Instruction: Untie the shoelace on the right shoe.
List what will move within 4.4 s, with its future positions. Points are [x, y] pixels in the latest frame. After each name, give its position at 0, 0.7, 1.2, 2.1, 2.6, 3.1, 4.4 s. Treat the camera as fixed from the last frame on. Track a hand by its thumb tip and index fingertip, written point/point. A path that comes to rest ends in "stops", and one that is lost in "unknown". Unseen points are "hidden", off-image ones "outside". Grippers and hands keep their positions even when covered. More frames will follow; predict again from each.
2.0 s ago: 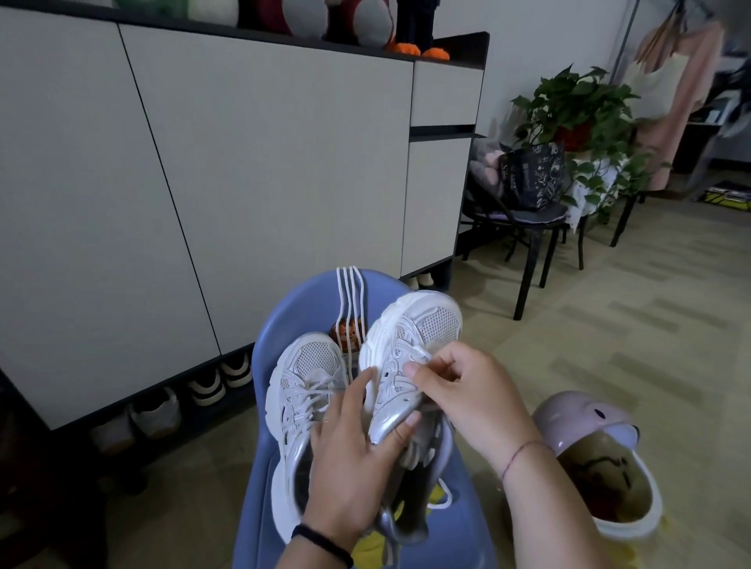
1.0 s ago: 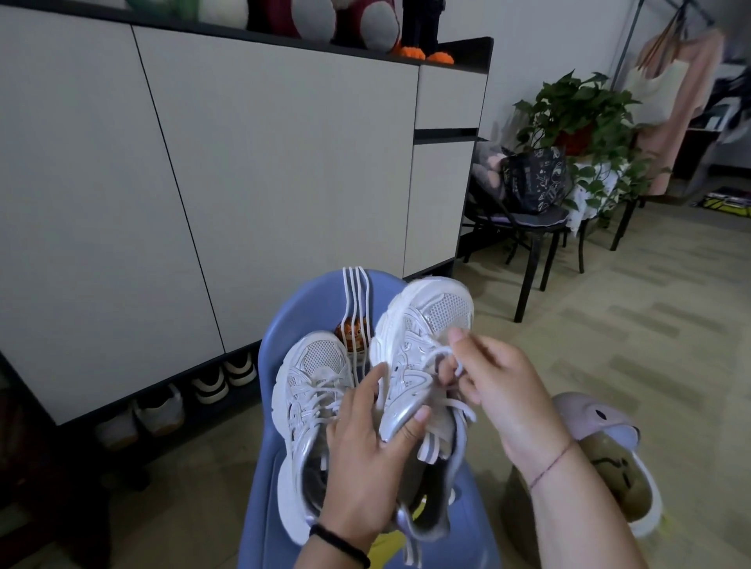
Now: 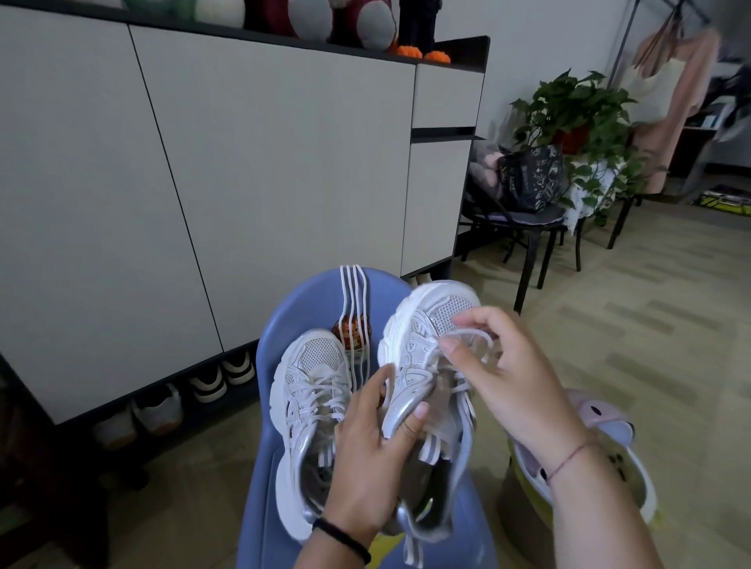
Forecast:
white and silver sneaker: [429, 399] [435, 402] [429, 400] [437, 404] [434, 406] [444, 407] [430, 399]
white shoelace: [458, 343] [478, 352] [455, 357] [470, 362] [440, 364] [491, 358] [439, 358]
right hand: [440, 340]/[446, 328] [561, 297]/[558, 319] [446, 327]/[443, 336] [492, 332]/[493, 339] [420, 362]/[446, 382] [569, 298]/[558, 326] [438, 330]/[451, 365]

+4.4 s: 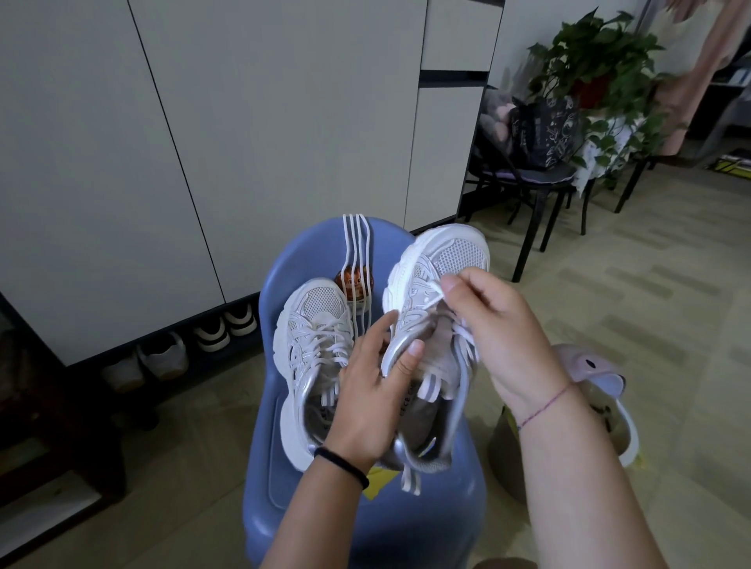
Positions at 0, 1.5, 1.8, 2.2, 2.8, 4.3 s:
white and silver sneaker: [433, 340] [429, 338] [421, 334] [427, 341] [416, 336] [407, 331]
left hand: [423, 341]/[406, 306] [397, 330]/[407, 306] [391, 326]/[402, 301] [395, 330]/[408, 310] [387, 318]/[397, 305] [378, 315]/[390, 298]
right hand: [444, 272]/[455, 307] [459, 275]/[465, 274] [455, 286]/[450, 292] [495, 267]/[482, 278] [479, 279]/[472, 298] [461, 284]/[448, 308]

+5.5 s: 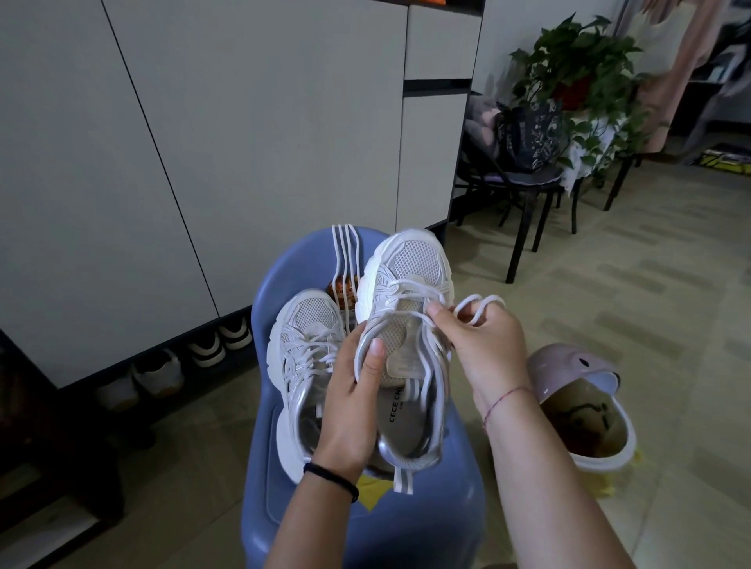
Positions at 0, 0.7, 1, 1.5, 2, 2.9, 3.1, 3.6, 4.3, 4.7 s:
white and silver sneaker: [406, 346] [388, 340] [401, 345] [405, 342] [366, 329] [402, 352] [405, 354] [412, 352] [414, 357] [415, 357]
white shoelace: [432, 312] [431, 303] [439, 314] [429, 302] [394, 309] [404, 306] [409, 308] [427, 311] [418, 308] [450, 308]
left hand: [382, 337]/[380, 312] [360, 329]/[366, 306] [375, 331]/[379, 309] [379, 334]/[382, 309] [340, 319]/[345, 301] [394, 355]/[374, 318] [400, 355]/[382, 320] [401, 356]/[384, 319] [410, 364]/[387, 319] [407, 359]/[388, 321]
right hand: [429, 298]/[449, 324] [513, 275]/[500, 276] [524, 275]/[517, 292] [441, 296]/[441, 324] [422, 328]/[430, 355] [404, 304]/[413, 308] [410, 304]/[416, 311] [444, 284]/[445, 303] [408, 297]/[437, 328] [501, 262]/[497, 283]

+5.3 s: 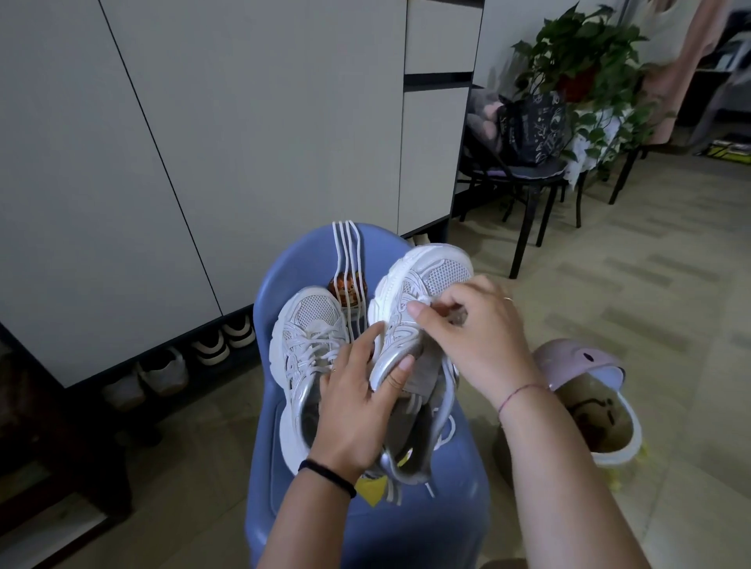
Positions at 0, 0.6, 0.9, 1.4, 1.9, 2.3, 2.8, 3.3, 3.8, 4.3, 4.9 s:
white and silver sneaker: [419, 354] [418, 354] [415, 353] [416, 353] [413, 351] [415, 354] [417, 355] [414, 352] [418, 348] [418, 351] [387, 337]
white shoelace: [420, 307] [458, 308] [428, 312] [419, 308] [447, 315] [414, 311] [472, 303] [411, 306] [456, 298] [476, 318] [407, 285]
left hand: [413, 357]/[394, 318] [405, 354]/[394, 320] [404, 353]/[392, 320] [407, 354]/[391, 320] [402, 351]/[385, 317] [408, 356]/[389, 319] [395, 351]/[387, 319] [401, 356]/[388, 322] [404, 350]/[391, 315] [401, 355]/[393, 316] [369, 337]/[358, 308]
right hand: [413, 301]/[432, 318] [535, 258]/[528, 290] [433, 291]/[439, 299] [413, 298]/[432, 325] [469, 279]/[464, 289] [405, 307]/[427, 314] [547, 246]/[538, 268] [405, 303]/[426, 317] [511, 256]/[503, 279] [528, 265]/[526, 282] [415, 290]/[420, 299]

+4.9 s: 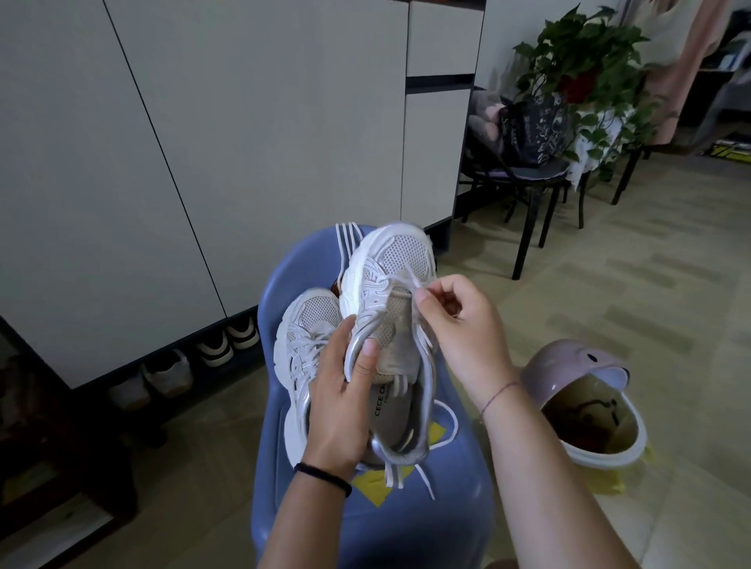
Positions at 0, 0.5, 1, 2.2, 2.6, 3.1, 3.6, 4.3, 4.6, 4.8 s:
white and silver sneaker: [391, 338] [388, 339] [391, 345] [400, 346] [403, 345] [404, 345] [391, 345] [400, 349] [410, 349] [409, 352]
white shoelace: [411, 286] [395, 291] [394, 296] [402, 297] [422, 295] [408, 288] [419, 290] [412, 304] [434, 297] [453, 295]
left hand: [374, 337]/[362, 309] [369, 340]/[359, 309] [377, 346]/[366, 311] [371, 340]/[372, 315] [368, 335]/[382, 312] [395, 341]/[384, 322] [354, 327]/[365, 312] [392, 347]/[372, 316] [385, 340]/[378, 314] [382, 338]/[383, 319]
right hand: [419, 291]/[423, 300] [398, 294]/[401, 287] [393, 303]/[402, 303] [406, 296]/[409, 301] [425, 286]/[413, 295] [419, 279]/[410, 291] [433, 277]/[428, 284] [406, 307]/[412, 325] [448, 279]/[445, 294] [522, 257]/[522, 267]

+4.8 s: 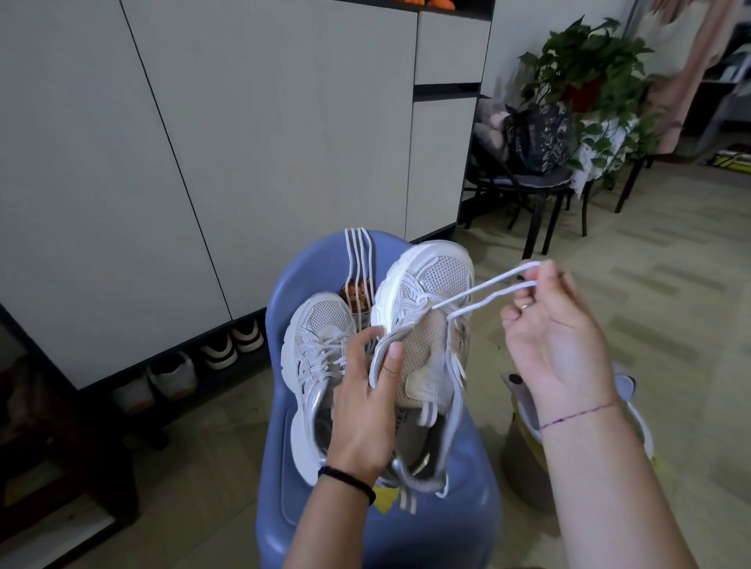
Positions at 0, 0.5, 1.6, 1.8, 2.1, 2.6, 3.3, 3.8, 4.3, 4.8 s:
white and silver sneaker: [421, 358] [415, 353] [398, 348] [398, 347] [418, 352] [403, 353] [420, 354] [410, 352] [416, 354] [389, 345]
white shoelace: [465, 302] [444, 318] [454, 307] [433, 322] [422, 298] [464, 303] [426, 301] [443, 308] [437, 307] [505, 350]
left hand: [396, 344]/[393, 324] [411, 351]/[374, 311] [371, 331]/[364, 310] [376, 331]/[361, 309] [404, 343]/[377, 310] [376, 330]/[379, 312] [401, 339]/[391, 314] [386, 336]/[375, 311] [392, 340]/[385, 312] [358, 322]/[371, 306]
right hand: [535, 265]/[534, 274] [456, 303]/[463, 329] [534, 272]/[542, 293] [469, 328]/[465, 330] [426, 304]/[429, 310] [517, 261]/[511, 278] [425, 299]/[426, 309] [487, 289]/[488, 289] [433, 290]/[430, 301] [546, 264]/[535, 273]

